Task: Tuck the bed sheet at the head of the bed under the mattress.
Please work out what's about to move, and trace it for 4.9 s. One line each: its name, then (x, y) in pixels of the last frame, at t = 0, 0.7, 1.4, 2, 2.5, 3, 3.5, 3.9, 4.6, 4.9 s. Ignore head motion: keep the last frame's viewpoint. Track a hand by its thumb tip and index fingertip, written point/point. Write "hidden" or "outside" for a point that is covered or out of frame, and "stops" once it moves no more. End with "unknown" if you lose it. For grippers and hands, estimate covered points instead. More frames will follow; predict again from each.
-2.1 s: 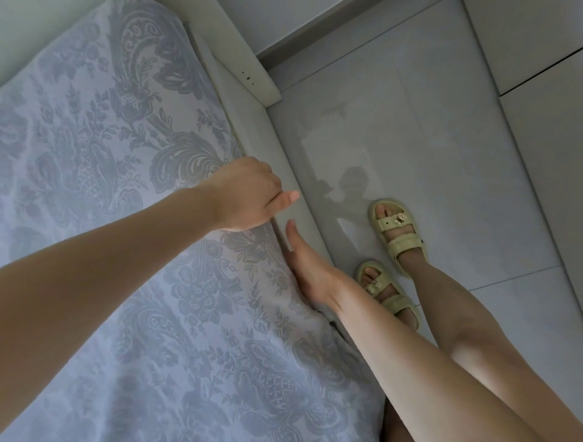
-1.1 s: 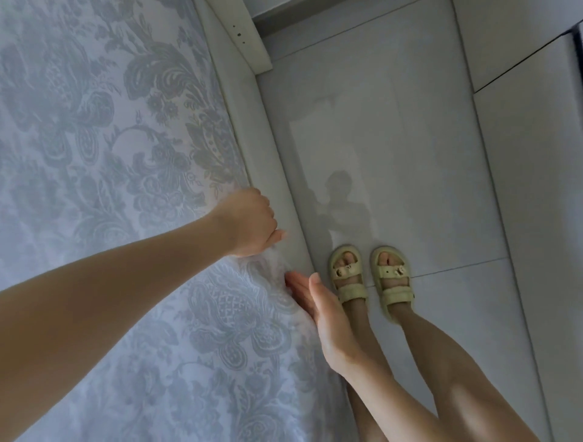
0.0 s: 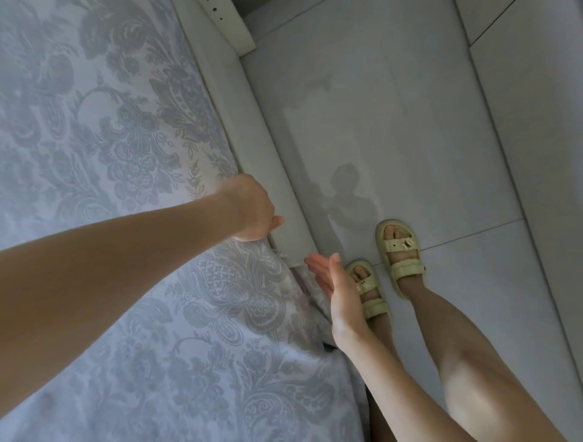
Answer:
grey floral bed sheet: (146, 200) (157, 241) (157, 264) (191, 323) (220, 425) (222, 433) outside outside outside outside
left hand: (290, 217)/(254, 218) (303, 255)/(267, 266) (306, 277)/(280, 272) (334, 321)/(303, 319) (343, 339)/(298, 343) (336, 370)/(285, 364) (351, 378)/(309, 359) (340, 361)/(301, 367) outside/(352, 418) outside
right hand: (332, 254)/(305, 256) (314, 274)/(283, 280) (346, 324)/(312, 326) (333, 343)/(297, 362) (373, 373)/(345, 369) (311, 374)/(281, 379) (384, 431)/(356, 413) outside/(318, 431) outside outside

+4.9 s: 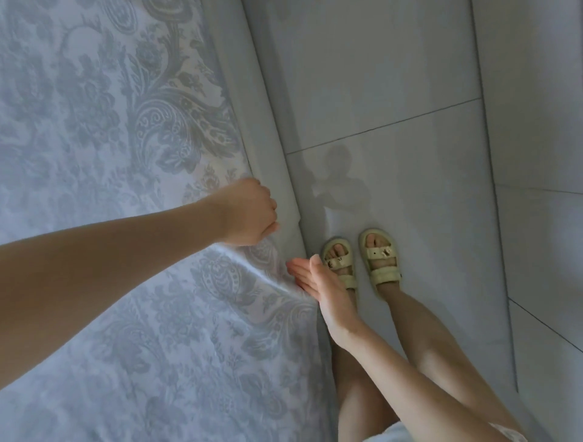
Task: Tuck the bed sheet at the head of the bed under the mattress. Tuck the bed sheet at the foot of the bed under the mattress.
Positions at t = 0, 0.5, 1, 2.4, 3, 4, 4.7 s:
grey floral bed sheet: (137, 200) (160, 297) (153, 325) outside outside outside outside
left hand: (287, 220)/(267, 221) (280, 226)/(239, 226) (288, 262)/(270, 253) outside outside outside outside
right hand: (311, 254)/(288, 259) (272, 262)/(238, 275) (300, 309)/(268, 327) outside outside outside outside

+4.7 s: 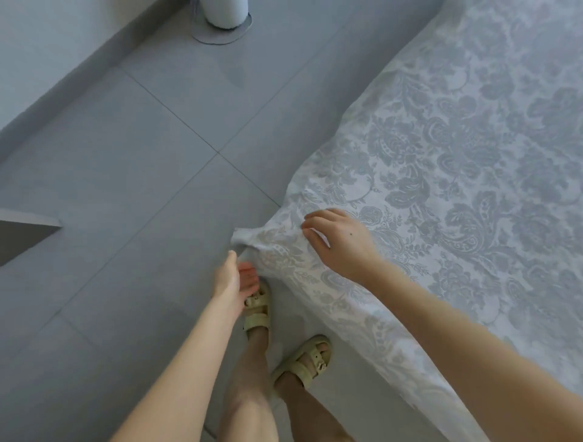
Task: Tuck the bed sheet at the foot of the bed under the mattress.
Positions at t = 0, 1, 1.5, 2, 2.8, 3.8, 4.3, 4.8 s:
grey floral bed sheet: (455, 200) (343, 224) (347, 204) (361, 210) (376, 213) (371, 222) (350, 227) (383, 201)
left hand: (234, 252)/(254, 266) (250, 232)/(279, 214) (284, 210)/(329, 208) (266, 214)/(302, 214) (287, 215)/(331, 228) (274, 242)/(316, 245) (263, 226)/(254, 218) (263, 221)/(273, 227)
right hand: (306, 227)/(304, 233) (246, 207)/(286, 236) (234, 155)/(252, 193) (295, 226)/(343, 242) (277, 179)/(328, 220) (261, 216)/(304, 234) (263, 158)/(275, 187) (271, 200)/(292, 211)

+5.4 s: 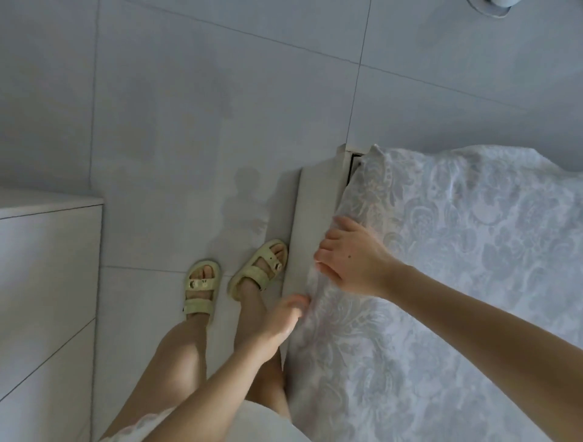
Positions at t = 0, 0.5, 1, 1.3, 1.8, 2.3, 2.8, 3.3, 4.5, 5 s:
grey floral bed sheet: (455, 273) (412, 331) (416, 330) (409, 342) (408, 331) (384, 392) (370, 414) outside outside outside
left hand: (298, 308)/(313, 307) (310, 306)/(331, 324) (314, 297)/(340, 307) (285, 344)/(305, 348) (295, 346)/(321, 348) (256, 426)/outside outside (297, 440)/(323, 438) outside outside
right hand: (316, 257)/(328, 262) (299, 278)/(338, 276) (289, 269)/(329, 264) (281, 274)/(318, 274) (289, 355)/(319, 334) (261, 425)/(292, 395) outside/(308, 429) outside outside outside

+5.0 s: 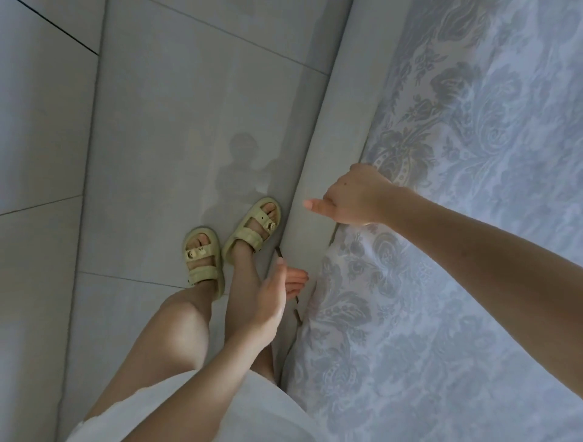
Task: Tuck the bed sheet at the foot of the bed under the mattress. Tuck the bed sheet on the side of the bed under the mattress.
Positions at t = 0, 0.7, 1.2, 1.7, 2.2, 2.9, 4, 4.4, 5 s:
grey floral bed sheet: (455, 264) (434, 331) (453, 322) (426, 319) outside stops
left hand: (280, 259)/(307, 275) (305, 302)/(327, 316) (274, 346)/(299, 352) (293, 345)/(314, 353) (250, 236)/(275, 258) unknown
right hand: (302, 200)/(348, 211) (292, 263)/(329, 251) (293, 345)/(310, 320) (279, 327)/(308, 315) (318, 276)/(308, 262) outside unknown

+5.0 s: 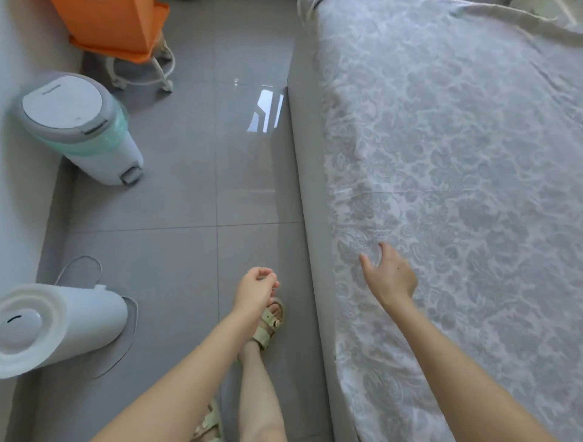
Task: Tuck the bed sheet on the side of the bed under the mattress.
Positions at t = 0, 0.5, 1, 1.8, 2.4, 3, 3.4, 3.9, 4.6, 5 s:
grey floral bed sheet: (465, 200) (440, 223) (453, 253) (456, 279) (441, 241) (405, 248) (401, 231) (403, 210) (392, 157) (388, 143)
left hand: (270, 272)/(274, 273) (316, 207)/(312, 212) (325, 211)/(327, 210) (334, 205)/(331, 207) (333, 177)/(334, 178) (325, 182)/(330, 186) (315, 149)/(309, 147) (301, 114)/(297, 116) (296, 92)/(300, 102) (299, 55)/(306, 51)
right hand: (364, 249)/(383, 239) (375, 222)/(394, 212) (374, 216)/(389, 213) (367, 231)/(400, 222) (341, 209)/(365, 205) (358, 224)/(386, 212) (359, 223)/(385, 212) (361, 224)/(386, 214) (328, 103)/(344, 90) (328, 105)/(345, 87)

